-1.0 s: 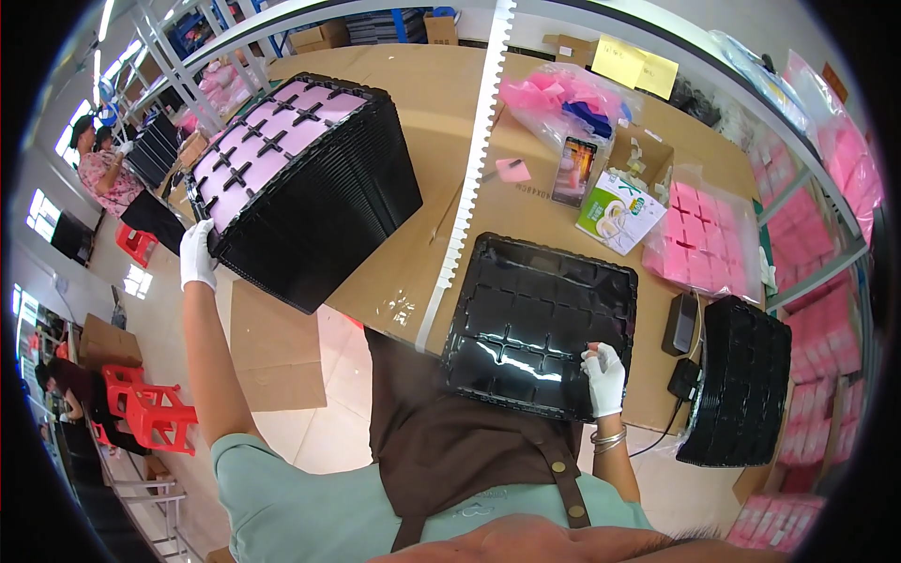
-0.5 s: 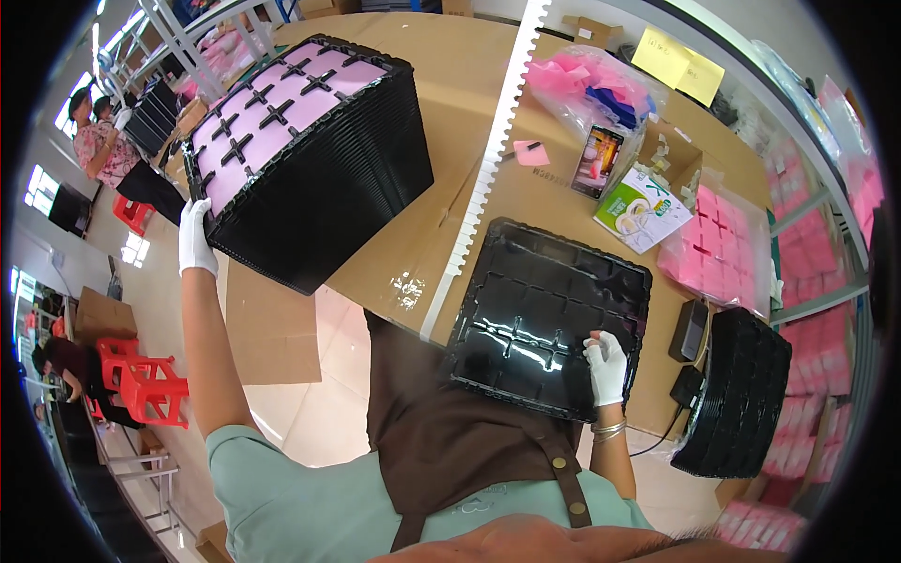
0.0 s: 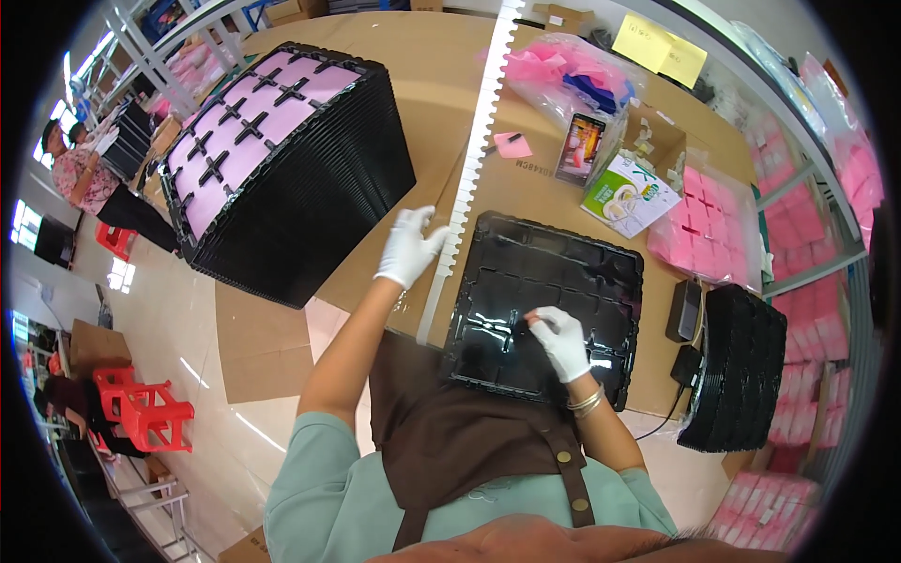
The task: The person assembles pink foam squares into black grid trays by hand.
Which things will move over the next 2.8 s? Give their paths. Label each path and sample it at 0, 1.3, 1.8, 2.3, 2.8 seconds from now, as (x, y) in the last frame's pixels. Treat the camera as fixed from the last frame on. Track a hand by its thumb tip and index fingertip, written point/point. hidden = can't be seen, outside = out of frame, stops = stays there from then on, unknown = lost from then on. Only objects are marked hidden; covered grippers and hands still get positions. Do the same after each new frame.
long white sticker strip: (477, 141) (437, 145) (472, 155) (442, 152) (479, 148)
small white sticker: hidden (522, 216) (515, 238) stops
left hand: (439, 231)/(431, 221) (440, 242)/(443, 249) (459, 249)/(463, 259) (439, 247)/(442, 260) (469, 257)/(476, 261)
right hand: (534, 321)/(531, 319) (520, 238)/(526, 224) (487, 284)/(487, 280) (486, 329)/(494, 315) (485, 290)/(489, 290)

